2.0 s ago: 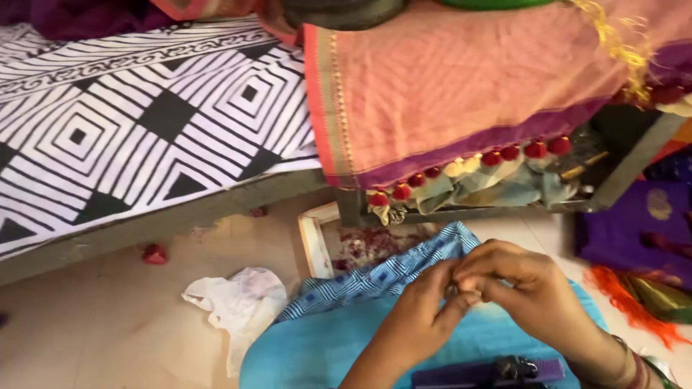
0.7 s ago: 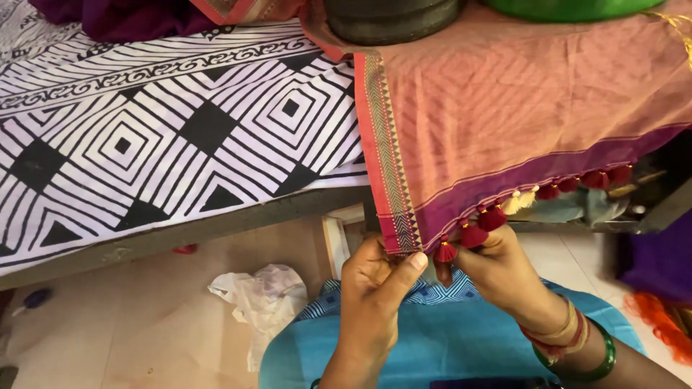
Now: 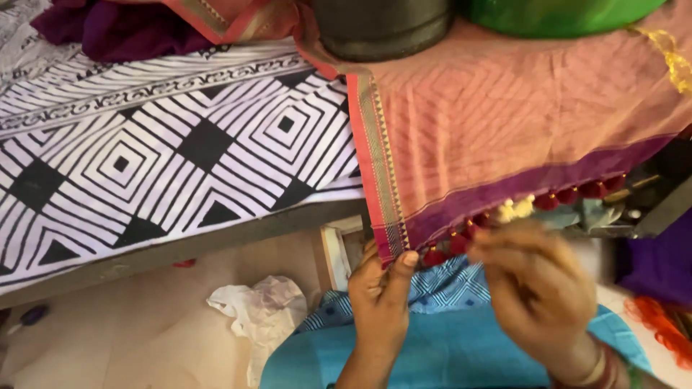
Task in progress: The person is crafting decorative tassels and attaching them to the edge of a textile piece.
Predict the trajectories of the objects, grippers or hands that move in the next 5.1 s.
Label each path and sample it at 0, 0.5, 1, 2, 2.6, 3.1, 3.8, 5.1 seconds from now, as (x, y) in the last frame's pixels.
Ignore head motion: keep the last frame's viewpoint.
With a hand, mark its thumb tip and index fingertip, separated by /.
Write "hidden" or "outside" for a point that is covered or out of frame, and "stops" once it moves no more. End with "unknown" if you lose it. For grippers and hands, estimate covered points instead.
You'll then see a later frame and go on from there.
black stone mortar: (383, 25) (383, 25) (362, 36) (319, 58) stops
cream thread tassel: hidden (395, 290) (400, 288) (410, 282) (426, 266) (440, 210) (412, 272) (396, 255)
peach saree with purple border: (503, 130) (481, 127) (454, 161) (506, 120) (504, 111) (486, 98) (493, 118) (481, 121)
left hand: (411, 253)/(417, 247) (385, 252)/(395, 255) (384, 260)/(389, 261) (399, 255)/(410, 252) (403, 244)/(423, 235) (390, 235)/(405, 235) (410, 262)/(422, 264) (395, 231)/(401, 228)
right hand: (477, 258)/(470, 249) (482, 31)/outside unknown

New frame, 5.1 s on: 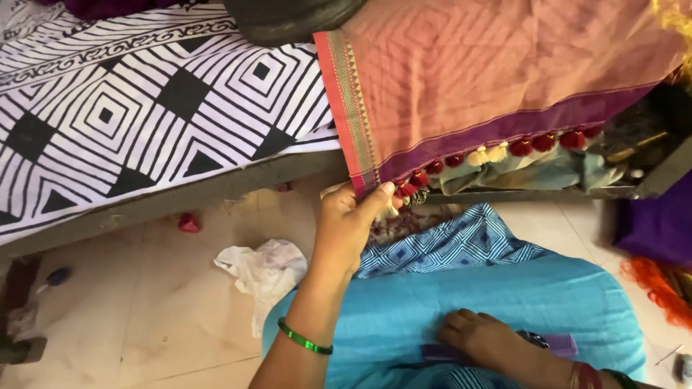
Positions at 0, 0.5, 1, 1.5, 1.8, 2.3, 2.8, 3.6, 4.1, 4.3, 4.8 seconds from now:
purple comb: (500, 348) (457, 339) (527, 190) (512, 190) (501, 190) (498, 208) (491, 216) (509, 348) (446, 362) stops
cream thread tassel: (389, 212) (391, 215) (396, 232) (388, 220) (389, 219) (390, 224) (391, 227) (401, 227) (396, 229) (404, 211) (395, 216)
peach saree with purple border: (476, 70) (478, 70) (485, 72) (493, 69) (488, 69) (488, 70) (490, 66) (493, 68) (491, 68) (488, 59) (485, 65)
left hand: (388, 187)/(394, 185) (393, 188)/(402, 195) (397, 192)/(405, 200) (395, 193)/(399, 201) (395, 196)/(398, 205) (391, 195)/(398, 202) (394, 196)/(401, 204) (399, 216)/(411, 219) (400, 234)/(407, 234) (386, 210)/(392, 200) (399, 223)/(390, 221)
right hand: (455, 345)/(443, 337) (477, 355)/(466, 342) (448, 234)/(414, 209) (434, 242)/(398, 236) (428, 244)/(398, 238) (429, 257)/(401, 252) (426, 268)/(396, 260) (430, 366)/(415, 345) (397, 199)/(394, 215) (406, 211)/(394, 223) (401, 198)/(396, 215)

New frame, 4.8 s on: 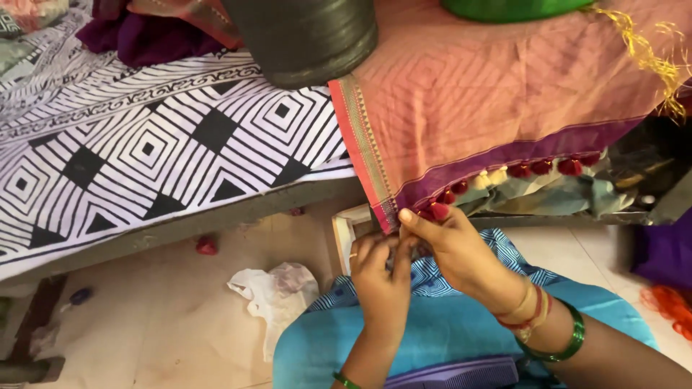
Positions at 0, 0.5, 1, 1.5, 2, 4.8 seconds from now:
cream thread tassel: (404, 232) (416, 260) (410, 240) (404, 230) (412, 258) (418, 247)
peach saree with purple border: (481, 95) (483, 99) (481, 97) (480, 98) (477, 100) (472, 110)
left hand: (408, 238)/(399, 237) (413, 231)/(424, 221) (413, 241)/(399, 228) (410, 235)/(408, 231) (403, 235)/(407, 228) (415, 241)/(415, 230)
right hand: (409, 216)/(405, 232) (422, 243)/(412, 256) (413, 224)/(407, 241) (423, 209)/(407, 217) (415, 238)/(408, 255) (648, 349)/(635, 306)

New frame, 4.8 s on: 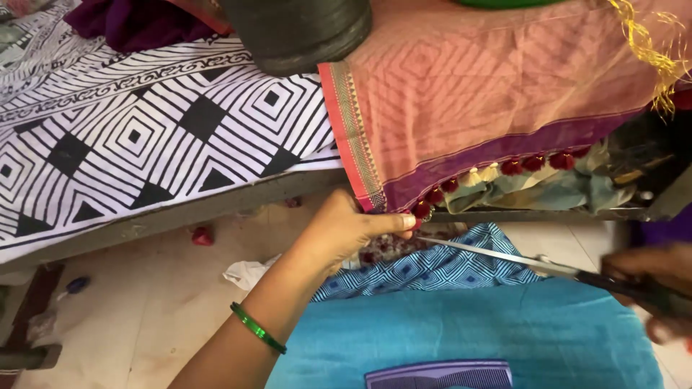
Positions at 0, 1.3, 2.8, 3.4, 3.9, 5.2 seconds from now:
black-handled scissors: (562, 270) (544, 350) (536, 348) stops
cream thread tassel: (411, 228) hidden (401, 227) (394, 236) (392, 224) (394, 231)
left hand: (408, 222)/(408, 211) (392, 212)/(398, 207) (382, 216)/(388, 211) (394, 229)/(401, 232) (390, 220)/(401, 228) (390, 226)/(393, 227)
right hand: (637, 333)/(626, 292) (615, 380)/(590, 362) (410, 238)/(402, 243) (402, 256)/(398, 276) (397, 203)/(389, 213) (396, 235)/(388, 249)

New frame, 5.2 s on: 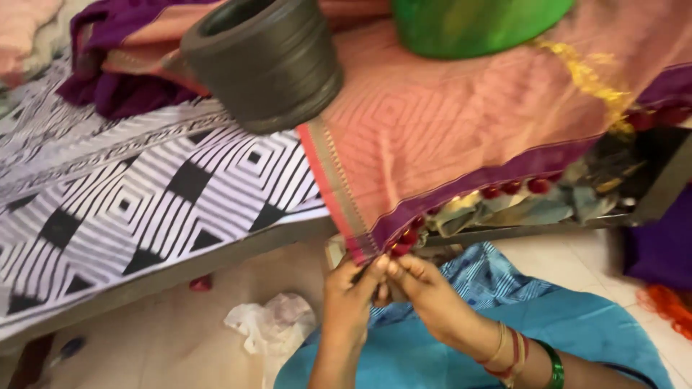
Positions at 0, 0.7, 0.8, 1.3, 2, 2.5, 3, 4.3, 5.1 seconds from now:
cream thread tassel: (387, 265) (380, 279) (384, 282) (386, 282) (393, 283) (387, 282) (389, 275) (381, 289) (371, 293)
single gold thread strand: hidden hidden hidden (620, 103) (481, 153) (362, 275) (406, 265) (372, 287) (335, 263)
left hand: (382, 260)/(386, 260) (377, 265)/(378, 256) (377, 265)/(378, 257) (377, 264)/(385, 258) (382, 262)/(394, 264) (369, 264)/(380, 265) (373, 262)/(384, 262) (367, 265)/(379, 267) (352, 273)/(356, 263)
right hand: (390, 268)/(383, 282) (623, 151)/(616, 148) (662, 97)/(663, 93) (630, 119)/(634, 112) (458, 261)/(451, 253) (442, 311)/(438, 312) (545, 254)/(536, 250) (396, 319)/(392, 307) (339, 269)/(325, 249)

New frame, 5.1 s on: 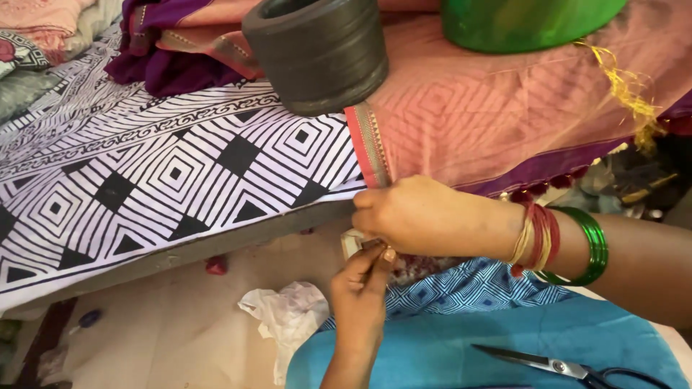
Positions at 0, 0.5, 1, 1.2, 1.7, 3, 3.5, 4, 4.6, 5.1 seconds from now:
cream thread tassel: (408, 277) (401, 279) (400, 261) (401, 266) (405, 278) (412, 260) (419, 258) (418, 264) (421, 258) (418, 265)
single gold thread strand: (378, 243) (392, 252) (404, 258) (375, 266) (398, 248) (407, 244) (415, 243) (408, 239) (414, 245) (406, 245)
left hand: (391, 256)/(395, 247) (397, 254)/(400, 256) (397, 259)/(399, 257) (397, 263)/(395, 263) (402, 255)/(405, 257) (407, 252)/(405, 249) (407, 247)/(410, 255) (407, 254)/(406, 252) (417, 254)/(416, 249) (410, 251)/(409, 254)
right hand: (386, 247)/(374, 227) (400, 250)/(396, 230) (450, 272)/(426, 266) (405, 265)/(393, 255) (412, 252)/(401, 231) (421, 241)/(418, 243) (421, 246)/(418, 249) (420, 242)/(417, 243) (433, 249)/(424, 238) (426, 253)/(413, 237)

